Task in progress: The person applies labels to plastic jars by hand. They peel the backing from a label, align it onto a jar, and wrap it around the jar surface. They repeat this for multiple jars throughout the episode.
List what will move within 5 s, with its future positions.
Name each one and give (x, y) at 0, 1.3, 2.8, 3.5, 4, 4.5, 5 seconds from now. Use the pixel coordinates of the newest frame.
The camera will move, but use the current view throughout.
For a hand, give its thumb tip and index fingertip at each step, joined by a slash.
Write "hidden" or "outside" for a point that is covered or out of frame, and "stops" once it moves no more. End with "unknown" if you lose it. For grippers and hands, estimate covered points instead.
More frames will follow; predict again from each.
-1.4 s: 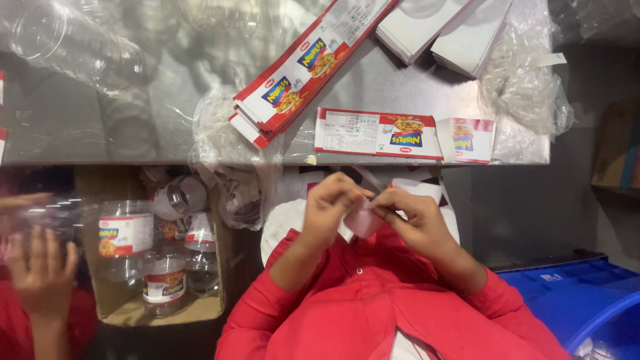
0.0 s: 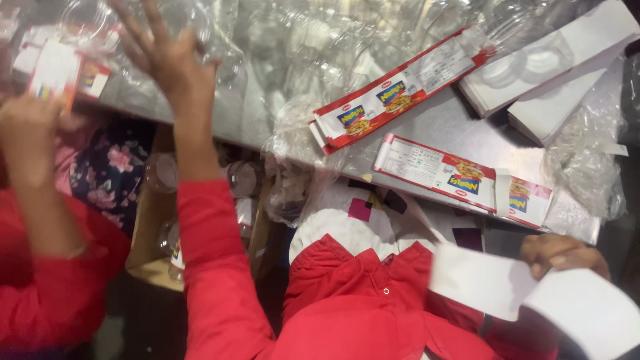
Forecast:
clear plastic jar: hidden (402, 291) (414, 192) (159, 209) (157, 224) stops
red and white Nibbles label: (530, 292) (417, 274) (414, 188) (158, 208) (156, 224) stops
red and white Nibbles label: hidden hidden hidden (450, 225) (405, 237) (403, 245) (442, 231)
left hand: (212, 53)/(197, 53) (367, 263)/(395, 225) (393, 209)/(397, 195) (246, 192)/(215, 179) (400, 239)/(404, 206) (392, 217)/(396, 221) (414, 257)/(419, 230)
right hand: (580, 285)/(558, 265) (443, 252)/(433, 238) (437, 217)/(499, 167) (488, 233)/(494, 220) (420, 239)/(430, 214) (415, 244)/(411, 232) (474, 243)/(477, 233)

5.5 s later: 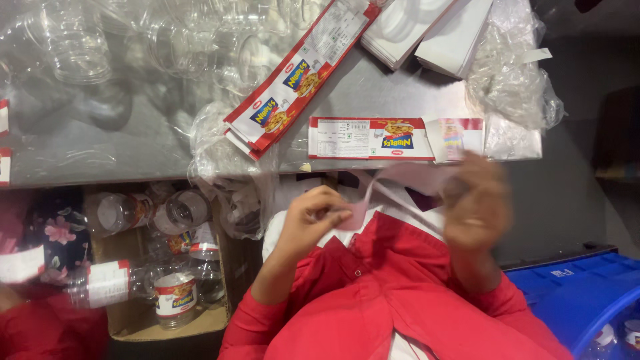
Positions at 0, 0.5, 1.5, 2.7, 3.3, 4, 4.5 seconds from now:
clear plastic jar: hidden hidden hidden (371, 257) (373, 255) (364, 161) (410, 216)
red and white Nibbles label: (400, 182) (361, 212) (360, 222) (421, 221) (387, 248) (345, 150) (356, 165)
left hand: (345, 217)/(344, 210) (356, 201)/(357, 189) (334, 224)/(342, 201) (348, 224)/(362, 204) (333, 258)/(367, 193) (334, 189)/(315, 163) (329, 238)/(307, 238)
right hand: (419, 190)/(442, 158) (368, 206)/(363, 195) (358, 204)/(348, 187) (450, 203)/(446, 185) (403, 227)/(386, 214) (387, 213)/(380, 187) (444, 196)/(478, 167)

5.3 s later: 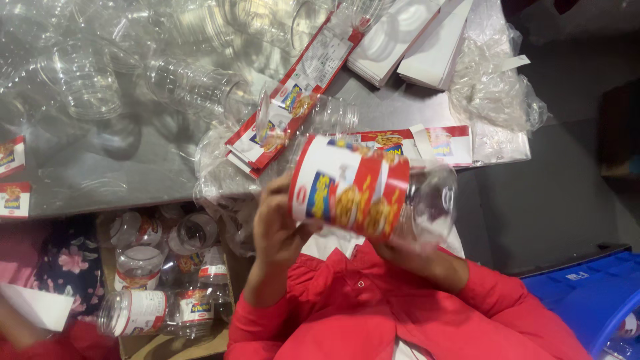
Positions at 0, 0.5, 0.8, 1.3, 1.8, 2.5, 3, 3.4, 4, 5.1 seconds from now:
clear plastic jar: (368, 194) (347, 157) (354, 163) (358, 160) (355, 159) (240, 216) (171, 306) (191, 314) stops
red and white Nibbles label: (332, 186) (320, 158) (329, 160) (336, 157) (347, 156) (239, 217) (169, 300) (198, 314) stops
red and white Nibbles label: (388, 198) (357, 166) (367, 167) (367, 167) (340, 136) (327, 182) (338, 198) (347, 214) (347, 222) (372, 225)
left hand: (320, 222)/(306, 199) (323, 184)/(305, 168) (328, 181)/(314, 166) (327, 169)/(324, 161) (322, 169)/(318, 153) (218, 231)/(199, 215) (259, 236)/(239, 212) (354, 239)/(329, 199) (341, 229)/(338, 218) (354, 240)/(366, 224)
right hand: (368, 222)/(363, 211) (365, 219)/(369, 203) (357, 217)/(349, 215) (357, 192)/(361, 184) (354, 179)/(359, 167) (356, 184)/(352, 165) (342, 236)/(322, 228) (370, 238)/(359, 217) (359, 214)/(347, 200) (396, 210)/(390, 203)

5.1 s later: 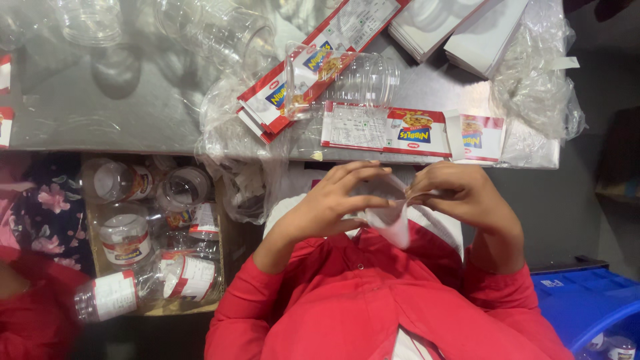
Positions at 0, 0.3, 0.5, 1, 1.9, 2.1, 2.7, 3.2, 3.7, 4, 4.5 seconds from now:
red and white Nibbles label: (390, 215) (391, 203) (418, 160) (389, 211) (389, 200) (477, 193) (386, 222) (386, 201) (408, 209) (381, 207) (481, 199)
left hand: (367, 226)/(386, 212) (365, 222)/(361, 209) (370, 219)/(363, 204) (365, 208)/(364, 186) (382, 220)/(381, 182) (354, 190)/(366, 179) (368, 203)/(366, 183) (307, 176)/(317, 176) (250, 176)/(251, 171) (360, 203)/(373, 179) (404, 141)/(428, 102)
right hand: (417, 203)/(413, 195) (419, 197)/(412, 168) (382, 222)/(376, 176) (392, 222)/(386, 189) (411, 206)/(414, 196) (540, 209)/(560, 192) (377, 211)/(376, 192) (398, 196)/(393, 188) (415, 188)/(408, 176) (375, 189)/(364, 169) (485, 188)/(494, 180)

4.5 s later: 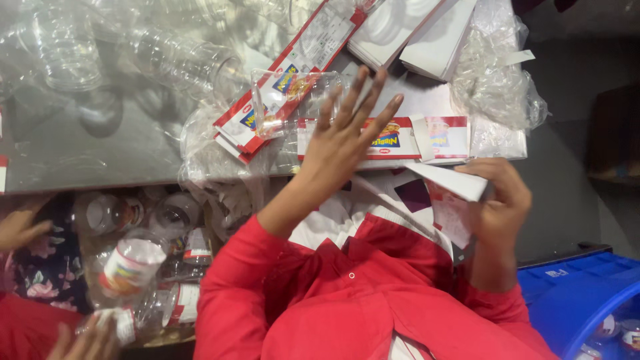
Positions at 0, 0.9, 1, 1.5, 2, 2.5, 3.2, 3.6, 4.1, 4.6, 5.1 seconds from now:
red and white Nibbles label: (452, 192) (359, 256) (355, 252) (360, 239) (349, 203) (340, 155) (363, 175) (328, 92) (339, 83) stops
clear plastic jar: (305, 103) (363, 245) (362, 244) (364, 244) (365, 220) (347, 145) (370, 174) (331, 86) (340, 69) stops
red and white Nibbles label: (375, 138) (375, 138) (375, 138) (375, 138) (375, 138) (375, 138) (375, 138) (375, 138) (376, 139) (373, 140) (357, 154)
left hand: (373, 145)/(389, 105) (318, 223)/(346, 196) (317, 240)/(347, 200) (326, 248)/(340, 212) (319, 227)/(330, 180) (336, 180)/(314, 169) (349, 186)/(338, 177) (358, 113)/(353, 95) (358, 176)/(355, 145) (336, 168)/(336, 161) (321, 205)/(327, 200)
right hand: (455, 181)/(461, 172) (367, 239)/(357, 224) (366, 234)/(356, 222) (368, 225)/(361, 214) (386, 207)/(374, 184) (362, 204)/(369, 178) (384, 169)/(386, 156) (397, 162)/(410, 132) (425, 147)/(423, 131) (425, 143)/(424, 129) (355, 222)/(354, 188)

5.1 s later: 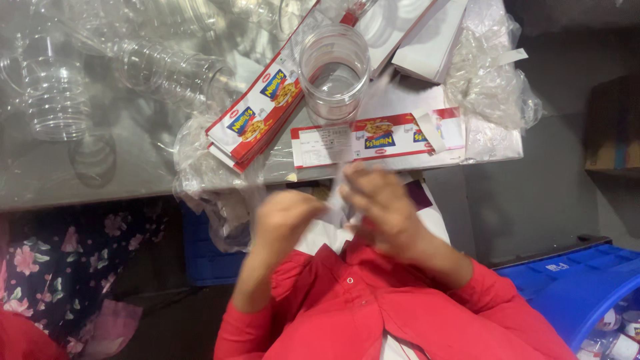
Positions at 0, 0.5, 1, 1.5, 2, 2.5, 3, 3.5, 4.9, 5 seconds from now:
red and white Nibbles label: (350, 160) (359, 187) (378, 177) (420, 177) (361, 221) (371, 219) (375, 219) (367, 223) (497, 214) (453, 202)
clear plastic jar: (172, 72) (172, 72) (172, 72) (172, 72) (172, 72) (172, 72) (172, 72) (172, 72) (266, 191) (329, 236)
left hand: (316, 210)/(322, 206) (355, 202)/(356, 183) (305, 189)/(313, 186) (326, 191)/(330, 187) (346, 207)/(345, 195) (342, 191)/(348, 189) (324, 196)/(320, 197) (230, 205)/(231, 203) (246, 205)/(225, 171) (296, 238)/(296, 196)
right hand: (351, 227)/(349, 193) (365, 209)/(365, 198) (403, 184)/(402, 176) (495, 163)/(544, 140) (366, 215)/(363, 197) (376, 201)/(370, 193) (405, 191)/(397, 182) (400, 192)/(392, 183) (555, 180)/(550, 152) (454, 201)/(442, 185)

